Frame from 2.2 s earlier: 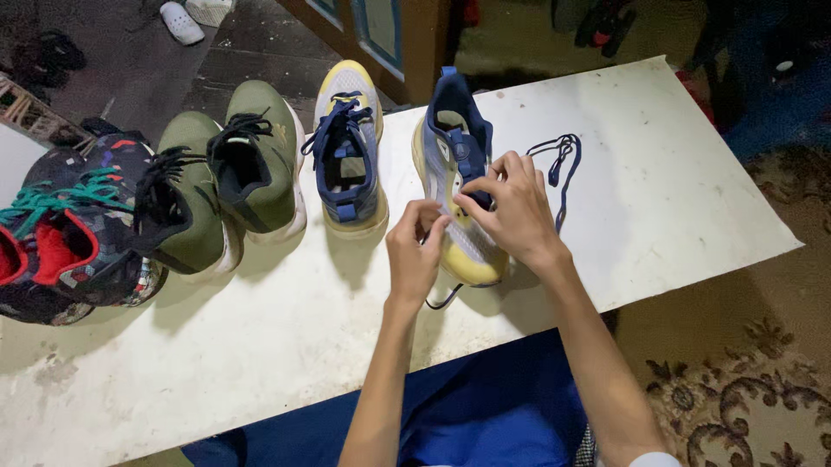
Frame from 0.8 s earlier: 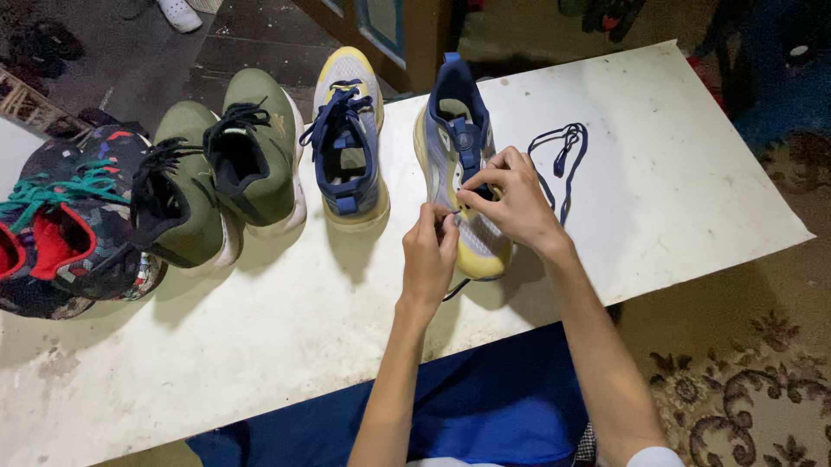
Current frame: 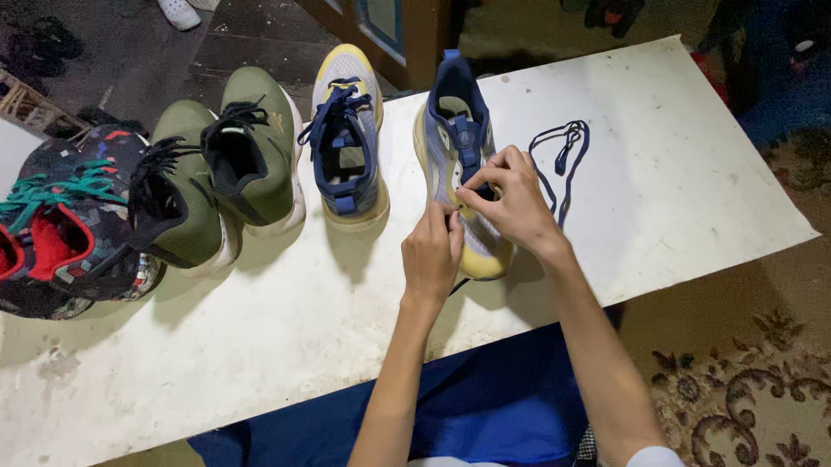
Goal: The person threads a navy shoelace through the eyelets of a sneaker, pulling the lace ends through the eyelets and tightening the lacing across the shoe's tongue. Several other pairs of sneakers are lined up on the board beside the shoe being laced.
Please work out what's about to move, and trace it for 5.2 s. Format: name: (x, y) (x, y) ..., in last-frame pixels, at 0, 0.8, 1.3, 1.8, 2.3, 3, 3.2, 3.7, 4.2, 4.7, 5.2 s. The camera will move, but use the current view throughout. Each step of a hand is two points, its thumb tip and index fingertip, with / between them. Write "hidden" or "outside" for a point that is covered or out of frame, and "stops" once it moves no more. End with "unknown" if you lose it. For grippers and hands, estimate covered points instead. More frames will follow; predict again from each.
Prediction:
navy shoelace: (565, 163) (563, 166) (562, 165) (565, 159) (561, 161) (525, 219) (566, 149) (566, 148) (569, 142) (528, 218) (563, 152)
left hand: (456, 215)/(448, 214) (464, 214)/(453, 217) (458, 210)/(455, 214) (462, 209)/(457, 210) (474, 225)/(469, 182) (479, 191)/(469, 187) (468, 180)/(463, 185) (470, 190)/(463, 193) (492, 206)/(474, 200) (484, 185)/(480, 189) (477, 163)/(481, 164)
right hand: (461, 196)/(469, 190) (468, 220)/(473, 209) (473, 214)/(470, 205) (473, 211)/(472, 200) (475, 213)/(477, 201) (489, 159)/(488, 149) (485, 185)/(486, 159) (484, 177)/(489, 172) (493, 180)/(498, 170) (490, 146)/(493, 142) (483, 153)/(486, 141)

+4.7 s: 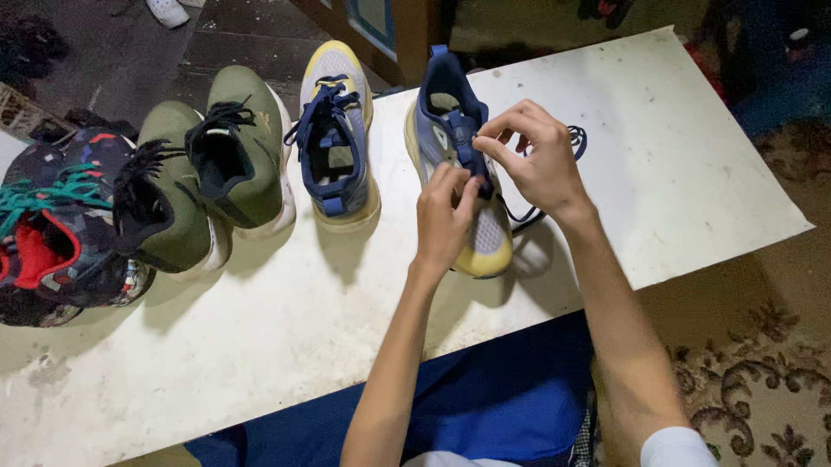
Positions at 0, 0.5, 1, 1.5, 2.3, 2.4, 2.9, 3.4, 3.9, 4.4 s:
navy shoelace: (522, 214) (556, 147) (549, 159) (544, 164) (478, 120) (478, 115) (473, 183) (474, 174) (475, 138) (477, 170)
left hand: (477, 182)/(474, 185) (469, 160)/(474, 160) (471, 158)/(477, 163) (470, 116)/(475, 120) (476, 34)/(492, 44) (472, 55)/(484, 76) (466, 153)/(471, 165) (468, 140)/(457, 165) (476, 51)/(459, 79) (475, 83)/(475, 96)
right hand: (482, 142)/(485, 139) (475, 150)/(478, 137) (470, 249)/(496, 179) (470, 248)/(494, 190) (467, 150)/(469, 152) (470, 147)/(471, 155) (471, 162)/(472, 176) (469, 261)/(503, 189) (470, 257)/(502, 206) (508, 280)/(522, 231)

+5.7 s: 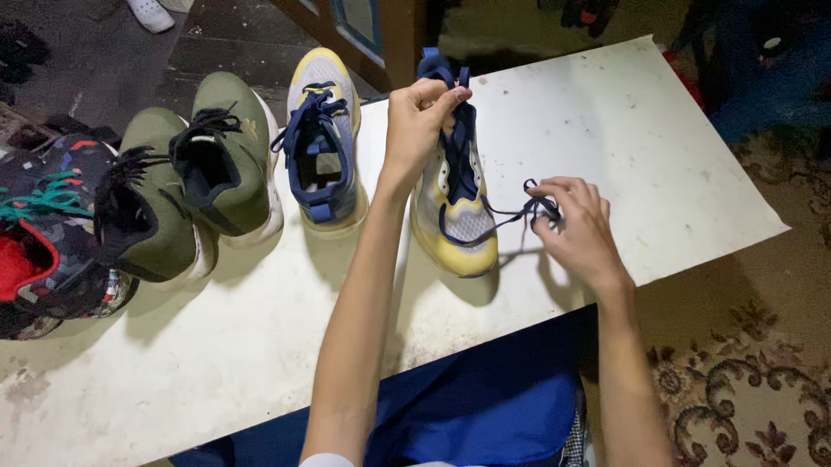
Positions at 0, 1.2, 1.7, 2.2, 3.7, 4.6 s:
navy shoelace: (487, 208) (467, 189) (475, 168) (473, 196) (478, 195) (472, 137)
left hand: (465, 92)/(462, 108) (473, 156)/(469, 157) (467, 174)/(472, 185) (469, 147)/(472, 153) (471, 163)/(473, 170) (454, 100)/(464, 123)
right hand: (535, 226)/(530, 196) (466, 159)/(471, 158) (460, 190)/(487, 138) (456, 278)/(488, 213) (464, 125)/(457, 129) (451, 255)/(484, 198)

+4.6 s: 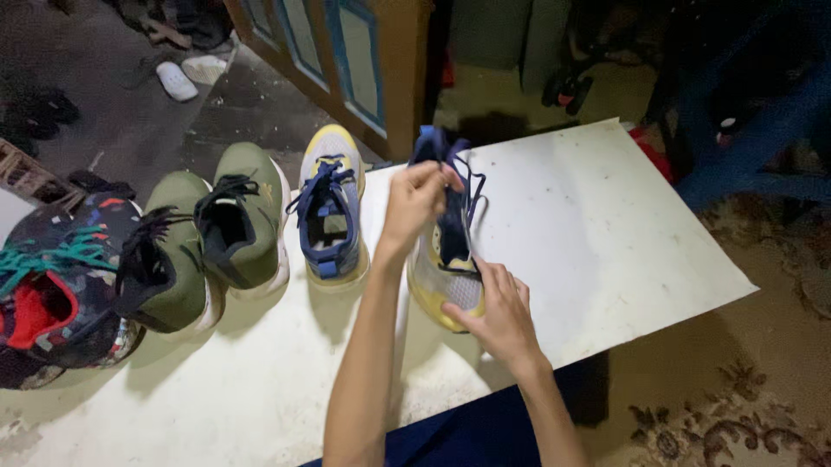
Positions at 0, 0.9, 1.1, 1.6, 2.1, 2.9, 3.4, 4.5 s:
navy shoelace: (465, 201) (453, 178) (453, 204) (475, 213) (464, 226) (522, 213) (529, 257) (495, 232)
left hand: (448, 169)/(458, 189) (461, 120)/(471, 131) (448, 164)/(456, 171) (435, 198)/(440, 199) (451, 206)/(451, 199) (436, 182)/(434, 182) (517, 173)/(520, 124) (445, 211)/(444, 210)
right hand: (446, 310)/(477, 256) (443, 202)/(452, 204) (454, 179)/(448, 189) (501, 141)/(484, 150) (447, 173)/(447, 171) (694, 72)/(659, 77) (562, 153)/(543, 172) (497, 215)/(508, 195)

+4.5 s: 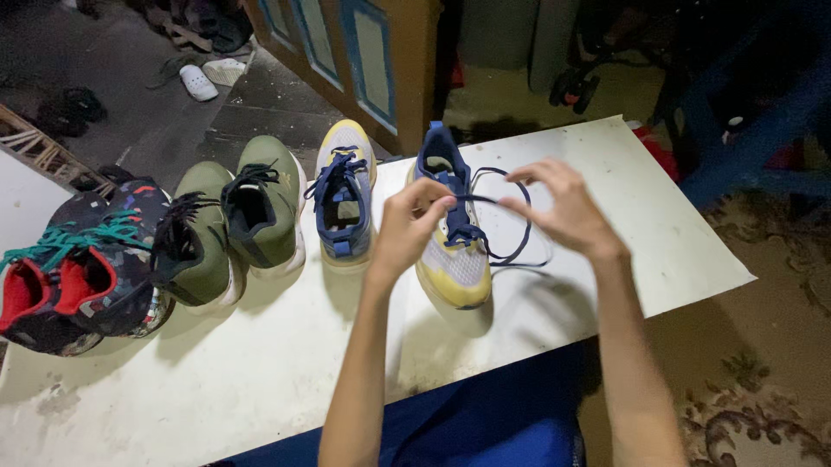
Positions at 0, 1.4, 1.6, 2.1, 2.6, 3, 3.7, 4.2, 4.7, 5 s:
navy shoelace: (500, 221) (491, 198) (508, 209) (510, 216) (511, 217) (516, 211) (512, 213) (444, 229) stops
left hand: (452, 200)/(451, 199) (450, 232)/(436, 235) (440, 234)/(436, 236) (439, 232)/(436, 238) (433, 234)/(437, 238) (414, 230)/(414, 233) (444, 240)/(437, 221) (372, 216)/(373, 213) (364, 214)/(354, 201) (442, 236)/(435, 222)
right hand: (502, 205)/(512, 186) (470, 229)/(468, 220) (456, 233)/(453, 225) (449, 237)/(448, 229) (445, 236)/(444, 231) (440, 254)/(459, 212) (444, 248)/(458, 211) stops

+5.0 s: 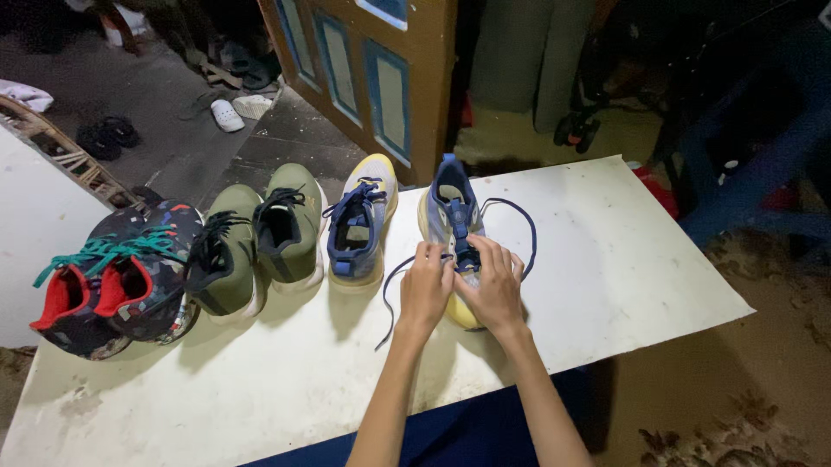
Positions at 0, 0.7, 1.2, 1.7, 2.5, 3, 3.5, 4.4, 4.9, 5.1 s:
navy shoelace: (454, 256) (436, 251) (451, 256) (461, 259) (467, 256) (464, 255) (465, 257) (466, 263) (473, 266) (474, 266)
left hand: (451, 262)/(445, 249) (326, 227)/(325, 227) (446, 262)/(436, 247) (445, 260)/(443, 258) (440, 259)/(436, 263) (436, 259)/(435, 263) (433, 261)/(431, 265) (452, 272)/(450, 248) (464, 275)/(463, 265) (464, 277)/(462, 268)
right hand: (454, 273)/(470, 237) (451, 275)/(472, 237) (451, 275)/(471, 237) (452, 276)/(471, 238) (488, 265)/(489, 250) (493, 239)/(495, 238) (501, 249)/(504, 237) (480, 273)/(486, 264) (483, 280)/(484, 265) (485, 277)/(481, 264)

